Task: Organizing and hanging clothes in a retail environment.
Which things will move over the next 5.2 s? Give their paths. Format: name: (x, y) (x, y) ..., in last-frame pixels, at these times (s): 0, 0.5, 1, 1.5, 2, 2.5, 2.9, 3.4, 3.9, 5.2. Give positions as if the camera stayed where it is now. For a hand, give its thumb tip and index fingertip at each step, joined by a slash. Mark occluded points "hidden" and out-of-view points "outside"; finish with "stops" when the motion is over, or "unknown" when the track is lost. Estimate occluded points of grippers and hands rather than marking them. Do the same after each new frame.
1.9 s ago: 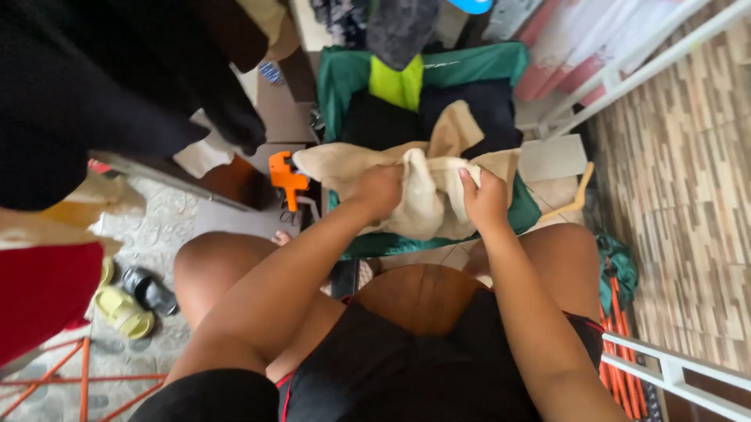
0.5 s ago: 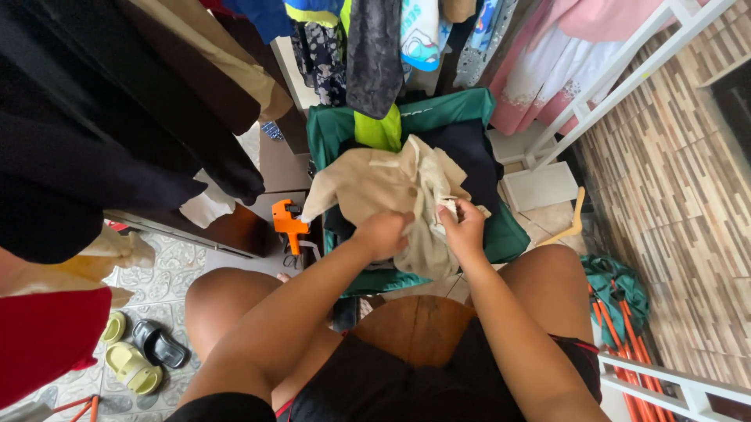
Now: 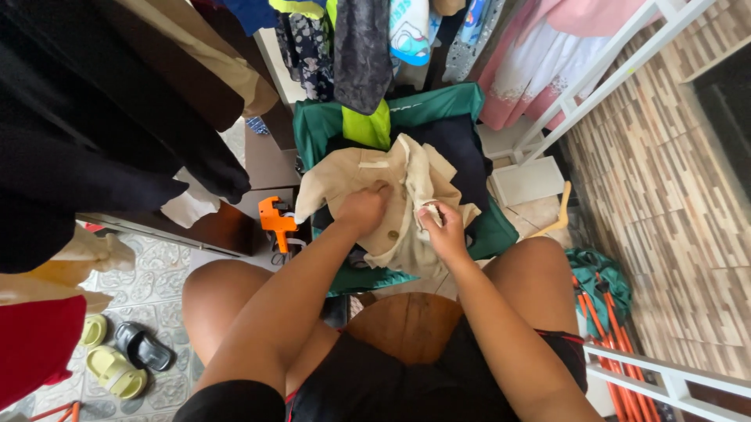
left hand: (384, 201)/(388, 191) (403, 197)/(400, 194) (397, 192)/(401, 187) (394, 210)/(397, 205) (398, 206)/(403, 201) (400, 212)/(397, 206) (395, 203)/(395, 196) (390, 191)/(394, 174) (391, 256)/(387, 252) (388, 217)/(389, 217)
right hand: (418, 212)/(421, 206) (432, 222)/(437, 217) (425, 202)/(431, 198) (404, 214)/(409, 206) (413, 211)/(413, 200) (401, 218)/(404, 211) (407, 213)/(412, 207) (422, 216)/(427, 216) (424, 215)/(424, 224) (411, 227)/(414, 230)

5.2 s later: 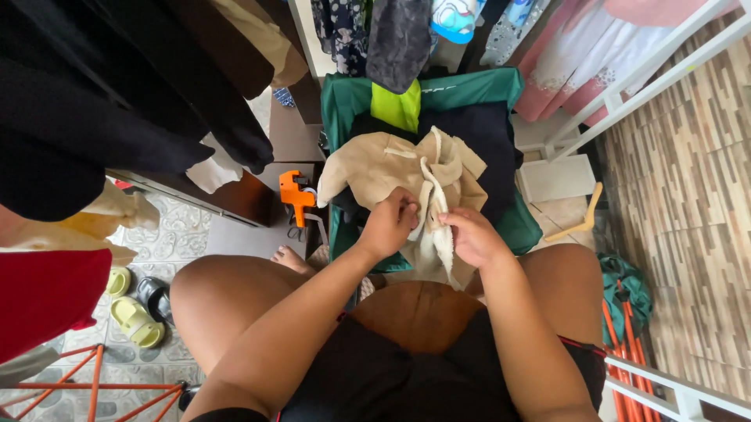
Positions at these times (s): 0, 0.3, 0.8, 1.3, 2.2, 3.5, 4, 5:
left hand: (413, 205)/(414, 205) (417, 214)/(412, 209) (414, 212)/(420, 198) (424, 207)/(427, 202) (416, 206)/(417, 201) (411, 230)/(405, 222) (432, 228)/(425, 218) (432, 221)/(421, 218)
right hand: (436, 217)/(438, 221) (449, 205)/(447, 205) (435, 212)/(437, 210) (453, 209)/(446, 206) (422, 210)/(426, 209) (440, 214)/(441, 208) (450, 208)/(447, 213) (457, 211)/(458, 204)

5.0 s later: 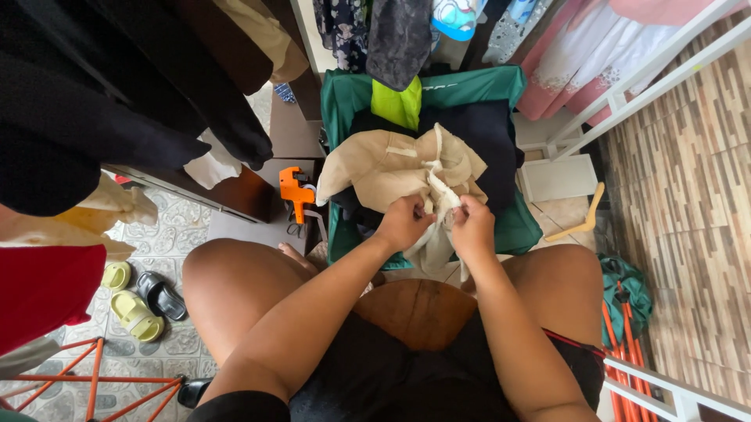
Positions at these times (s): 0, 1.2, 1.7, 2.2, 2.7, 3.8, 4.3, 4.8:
left hand: (432, 218)/(421, 216) (422, 215)/(420, 206) (428, 209)/(426, 206) (428, 207)/(419, 207) (424, 201)/(416, 201) (425, 201)/(418, 199) (432, 216)/(424, 208) (380, 171)/(380, 136)
right hand: (458, 209)/(459, 202) (450, 212)/(449, 200) (439, 221)/(446, 200) (436, 215)/(442, 198) (436, 212)/(439, 206) (439, 210)/(439, 207) (453, 196)/(481, 193) (457, 214)/(457, 186)

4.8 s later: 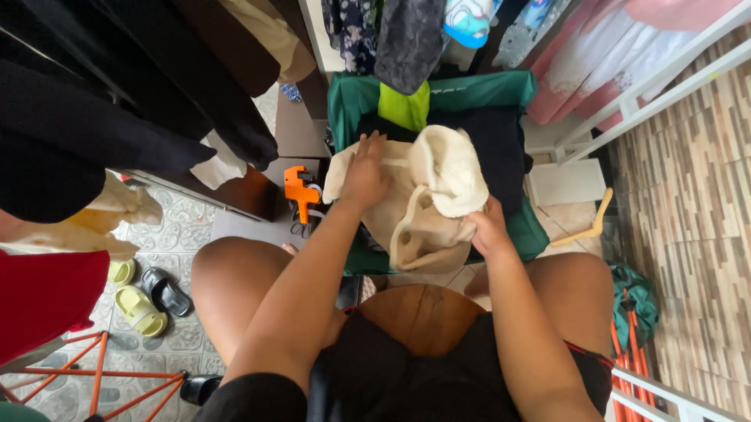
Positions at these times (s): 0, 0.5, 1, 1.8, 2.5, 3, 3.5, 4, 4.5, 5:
beige fleece-lined jacket: (417, 197) (437, 198) (432, 211) (436, 175) (436, 183) (429, 183) (447, 183) (422, 214) (453, 202) (482, 162)
left hand: (384, 173)/(384, 138) (395, 151)/(395, 150) (417, 215)/(419, 175) (377, 131)/(352, 145) (387, 92)/(348, 120) (363, 125)/(357, 141) (448, 149)/(439, 168) (443, 201)/(433, 168) (447, 176)/(464, 157) (396, 137)/(404, 125)
right hand: (461, 219)/(462, 190) (511, 182)/(545, 185) (466, 205)/(486, 191) (520, 170)/(563, 177) (519, 127)/(535, 148) (549, 160)/(570, 172) (461, 144)/(466, 141) (455, 212)/(442, 172) (491, 182)/(511, 153) (546, 150)/(584, 122)

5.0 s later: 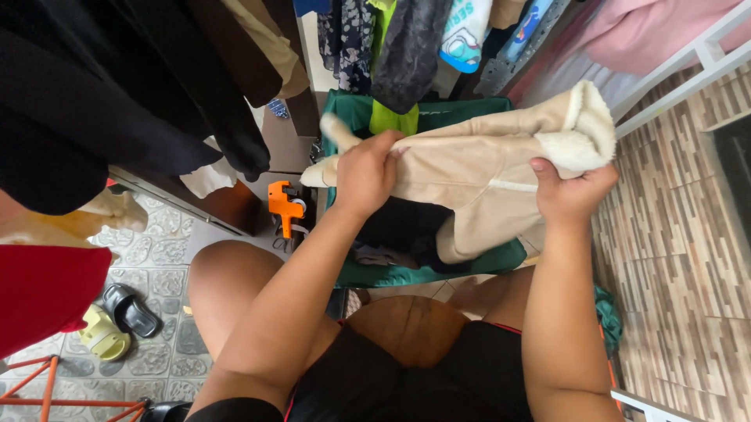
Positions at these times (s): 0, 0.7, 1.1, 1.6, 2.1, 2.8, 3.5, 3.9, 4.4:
beige fleece-lined jacket: (475, 176) (456, 188) (497, 188) (525, 172) (450, 205) (409, 174) (446, 202) (444, 230) (421, 232)
left hand: (397, 150)/(404, 140) (377, 126)/(351, 149) (455, 154)/(466, 181) (482, 247)/(482, 172) (436, 179)/(430, 174) (382, 135)/(373, 140) (430, 170)/(420, 184) (444, 225)/(435, 210) (419, 172)/(413, 169)
right hand: (532, 167)/(563, 144) (535, 166)/(555, 121) (556, 130)/(590, 79) (630, 90)/(643, 86) (488, 172)/(489, 162) (410, 233)/(395, 239) (453, 214)/(495, 173) (503, 200)/(496, 194) (495, 241)/(426, 206)

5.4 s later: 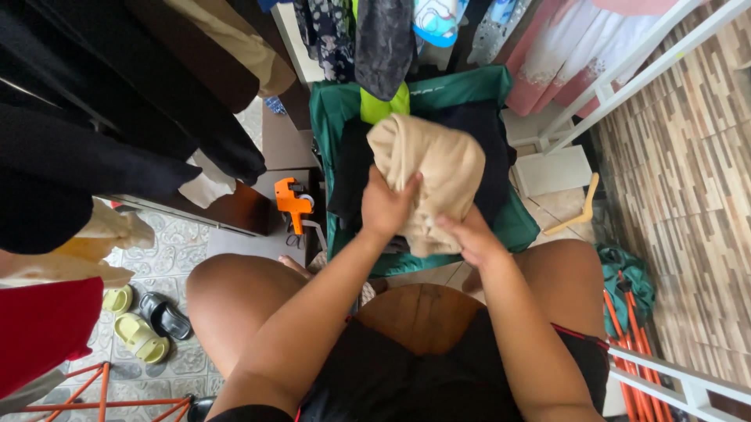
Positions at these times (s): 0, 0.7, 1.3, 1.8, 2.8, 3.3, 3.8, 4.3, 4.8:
beige fleece-lined jacket: (432, 178) (465, 196) (471, 197) (459, 199) (552, 201) (486, 214) (493, 202) (481, 201) (482, 204)
left hand: (421, 174)/(389, 173) (418, 194)/(406, 179) (389, 222)/(373, 203) (430, 218)/(429, 209) (458, 218)/(444, 216) (452, 201)/(446, 181) (468, 236)/(476, 211) (446, 232)/(445, 216) (434, 241)/(431, 221)
right hand: (422, 217)/(440, 186) (475, 210)/(525, 186) (463, 191)/(512, 174) (462, 196)/(481, 187) (532, 209)/(536, 215) (502, 210)/(500, 220) (491, 207)/(498, 227) (455, 218)/(493, 195) (455, 210)/(483, 171)

